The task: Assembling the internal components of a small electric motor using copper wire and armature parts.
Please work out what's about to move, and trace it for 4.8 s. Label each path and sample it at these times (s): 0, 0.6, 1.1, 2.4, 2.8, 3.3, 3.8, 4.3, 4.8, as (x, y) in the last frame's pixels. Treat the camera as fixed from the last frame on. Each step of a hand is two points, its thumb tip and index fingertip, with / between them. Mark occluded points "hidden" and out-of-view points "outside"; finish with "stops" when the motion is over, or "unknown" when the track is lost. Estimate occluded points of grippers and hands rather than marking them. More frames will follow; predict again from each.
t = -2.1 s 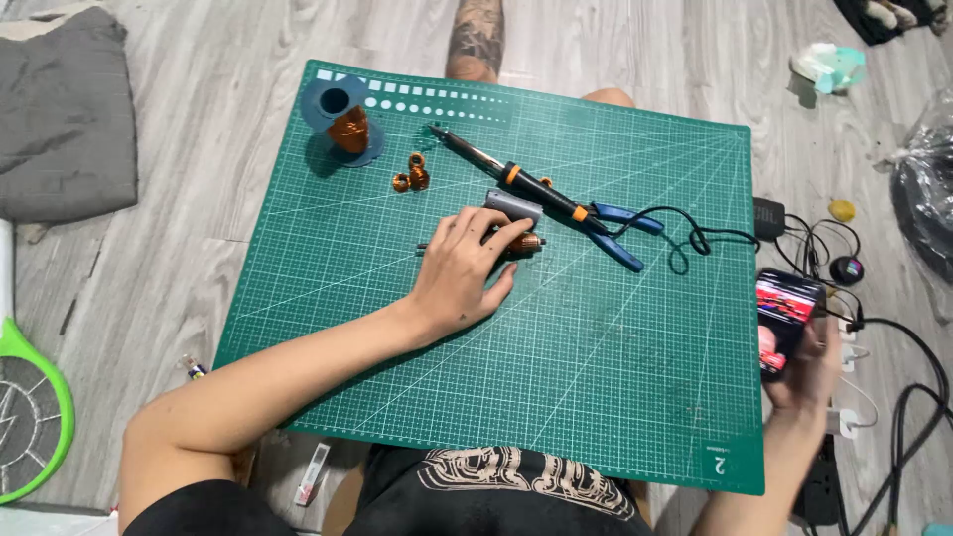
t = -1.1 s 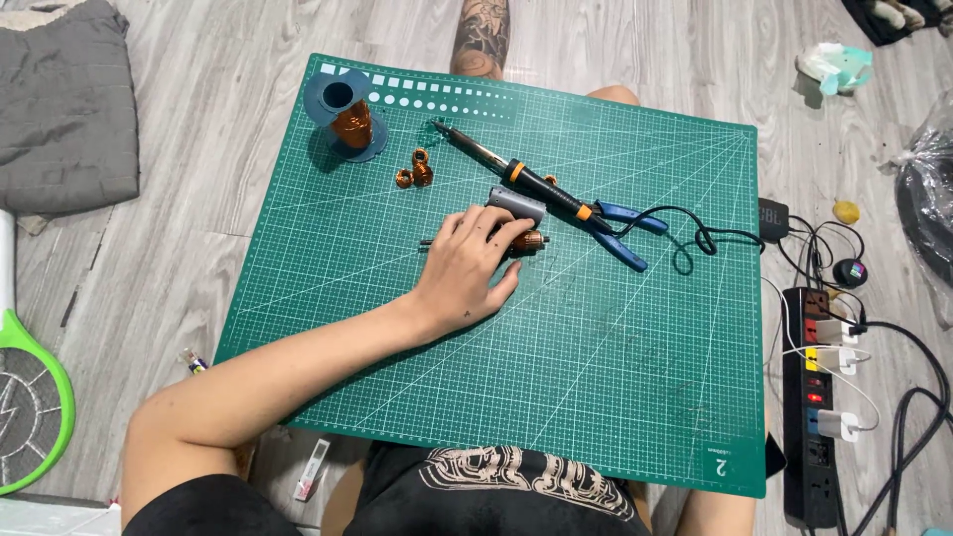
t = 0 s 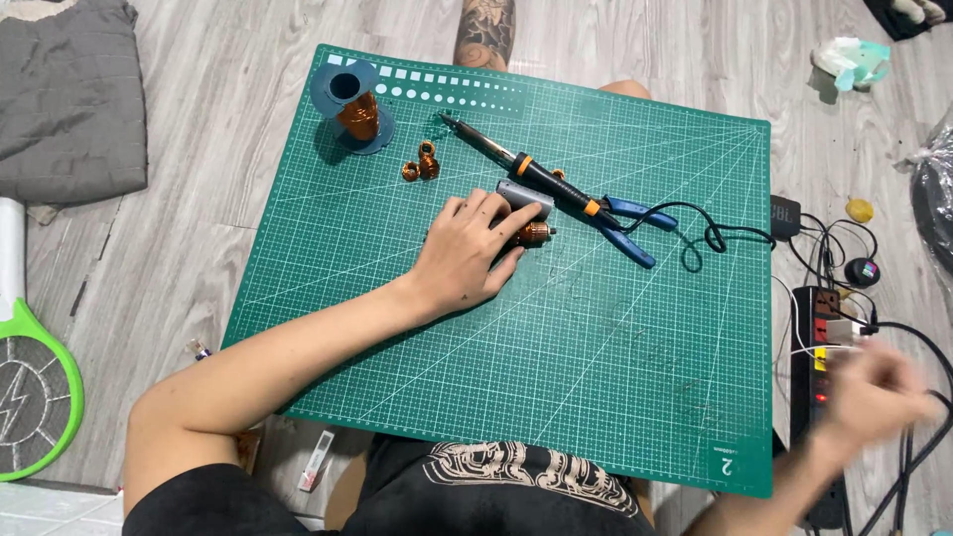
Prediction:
copper-wound motor armature: (518, 234) (512, 233) (514, 229) (503, 220) (498, 214) (472, 186) (513, 238) (513, 244) (509, 231)
left hand: (518, 252)/(536, 203) (523, 250)/(529, 216) (527, 241)/(538, 216) (514, 235)/(520, 201) (513, 231)/(518, 195) (486, 184)/(491, 161) (526, 253)/(533, 209) (525, 261)/(534, 224) (518, 246)/(531, 214)
right hand: (875, 360)/(854, 351) (528, 257)/(531, 186) (557, 234)/(549, 205) (564, 216)/(565, 171) (553, 222)/(541, 197) (563, 282)/(513, 267) (575, 220)/(547, 196) (575, 207)/(553, 211) (539, 263)/(535, 261)

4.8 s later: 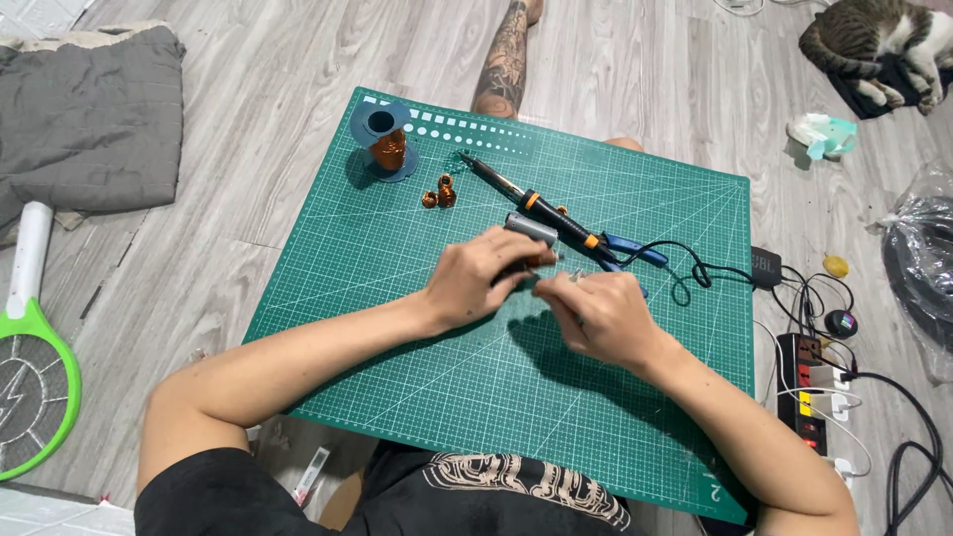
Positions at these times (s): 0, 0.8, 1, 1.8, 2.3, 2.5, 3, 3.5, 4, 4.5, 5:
copper-wound motor armature: (523, 262) (524, 262) (522, 256) (532, 276) (524, 255) (531, 275) (521, 258) (533, 281) (519, 252) (537, 279) (532, 279)
left hand: (529, 277)/(544, 248) (534, 281)/(541, 243) (530, 274)/(541, 241) (537, 289)/(556, 259) (526, 270)/(543, 232) (532, 289)/(550, 250) (529, 271)/(538, 234) (531, 291)/(555, 253) (523, 267)/(538, 230) (541, 295)/(557, 262) (532, 294)/(552, 241)
right hand: (548, 295)/(544, 292) (558, 269)/(555, 257) (555, 281)/(552, 275) (567, 261)/(561, 255) (549, 292)/(546, 284) (566, 266)/(556, 259) (559, 268)/(559, 258) (572, 250)/(574, 242) (550, 286)/(550, 279) (567, 263)/(565, 251) (564, 264)/(564, 260)

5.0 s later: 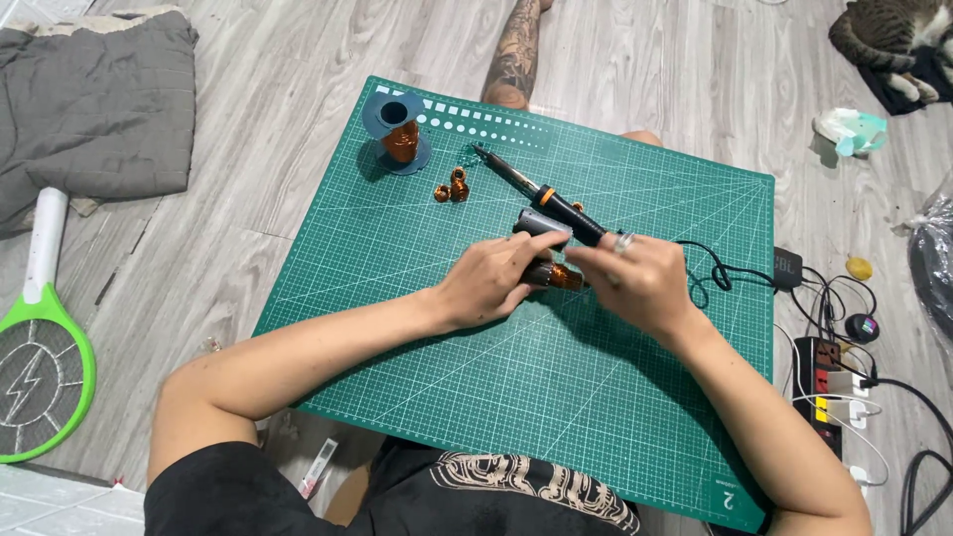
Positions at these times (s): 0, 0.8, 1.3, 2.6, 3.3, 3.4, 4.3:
right hand: (575, 257)/(575, 254) (654, 302)/(656, 272) (766, 435)/(766, 439) (702, 436)/(703, 438) (686, 426)/(686, 427) (684, 428)/(684, 428) (671, 427)/(670, 426)

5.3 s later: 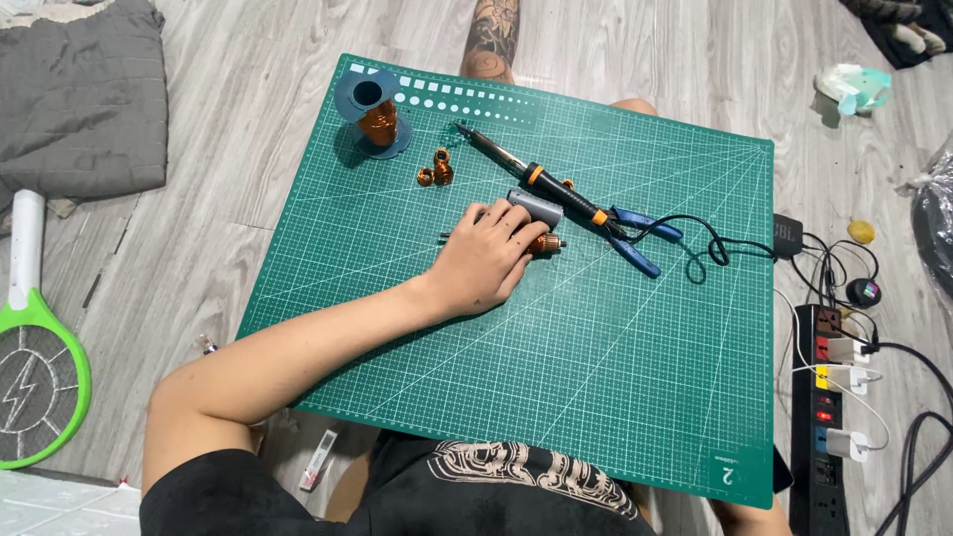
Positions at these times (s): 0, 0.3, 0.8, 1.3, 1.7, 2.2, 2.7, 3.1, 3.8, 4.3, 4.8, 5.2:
copper-wound motor armature: (526, 241) (526, 241) (526, 241) (520, 232) (513, 234) (514, 241) (517, 249) (505, 226) (504, 221) (512, 230) (491, 208) (499, 220)
left hand: (524, 258)/(542, 224) (524, 259)/(541, 226) (523, 259)/(541, 225) (524, 252)/(537, 214) (538, 248)/(537, 212) (535, 252)/(548, 223) (540, 264)/(547, 239) (528, 235)/(535, 204) (528, 232)/(528, 199) (534, 248)/(536, 211) (514, 214)/(509, 189) (529, 228)/(528, 190)
right hand: (662, 401)/(660, 396) (660, 399)/(658, 394) (682, 364)/(678, 359) (936, 352)/(922, 346) (563, 256)/(547, 187) (565, 225)/(557, 215) (590, 202)/(572, 199) (598, 214)/(604, 223) (643, 191)/(631, 144) (558, 227)/(549, 204) (588, 223)/(551, 210) (562, 254)/(538, 247)

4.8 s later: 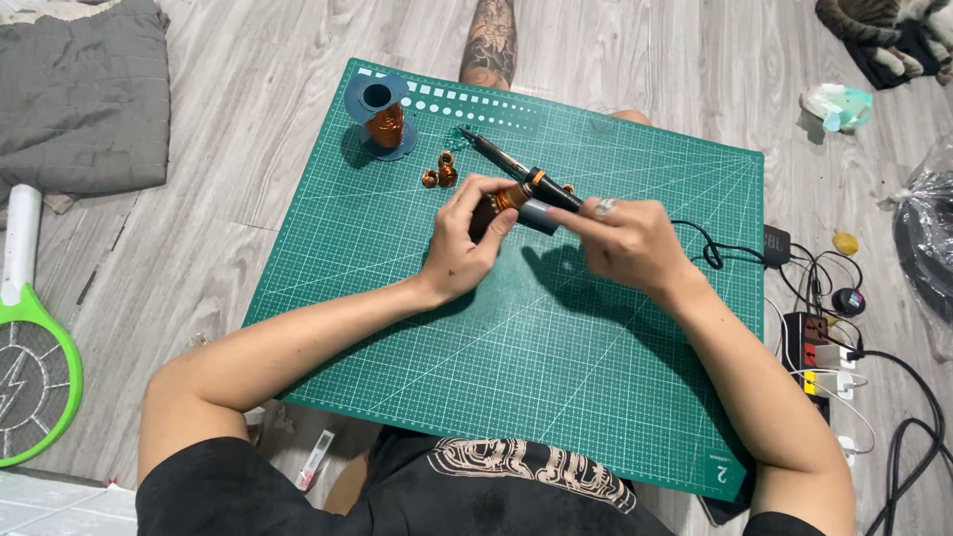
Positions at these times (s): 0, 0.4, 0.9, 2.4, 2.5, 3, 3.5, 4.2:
copper-wound motor armature: (494, 207) (502, 218) (517, 246) (516, 226) (521, 231) (528, 250) (523, 232) (534, 252)
left hand: (517, 212)/(512, 189) (531, 227)/(531, 189) (536, 263)/(557, 221) (528, 242)/(536, 197) (528, 250)/(542, 206) (532, 270)/(560, 220) (532, 251)/(548, 208) (536, 266)/(552, 232)
right hand: (587, 224)/(552, 210) (562, 252)/(539, 246) (550, 250)/(537, 251) (548, 247)/(545, 241) (563, 242)/(553, 239) (566, 218)/(563, 210) (562, 249)/(555, 244) (566, 237)/(556, 224)

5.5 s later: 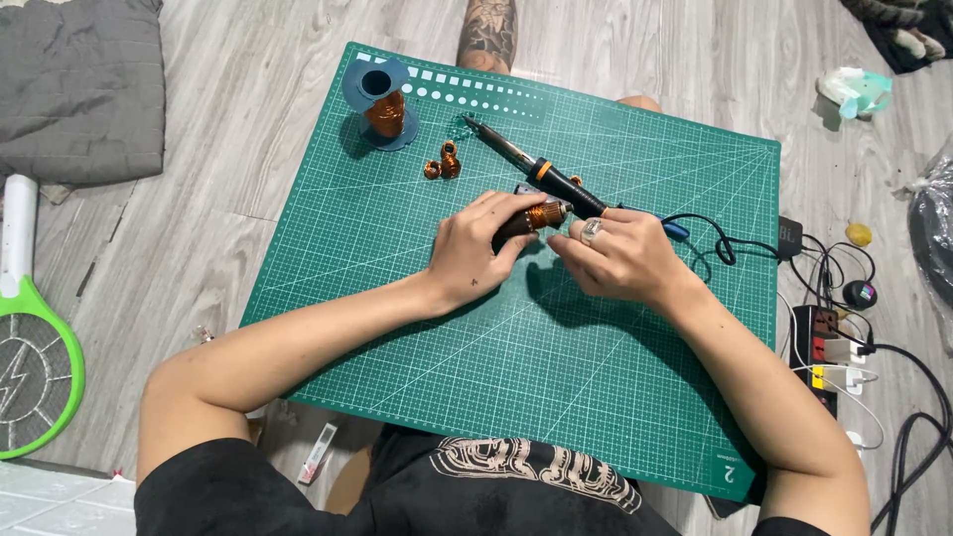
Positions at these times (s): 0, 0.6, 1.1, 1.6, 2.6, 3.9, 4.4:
copper-wound motor armature: (524, 220) (522, 237) (532, 263) (518, 220) (525, 234) (533, 266) (532, 266)
left hand: (531, 238)/(543, 196) (548, 259)/(554, 216) (549, 285)/(551, 252) (543, 236)/(535, 210) (547, 250)/(542, 216) (544, 286)/(555, 245) (543, 286)/(546, 251)
right hand: (559, 244)/(567, 247) (593, 198)/(586, 188) (615, 180)/(609, 182) (645, 174)/(622, 167) (577, 253)/(547, 188) (558, 232)/(565, 220) (556, 231)/(562, 223)

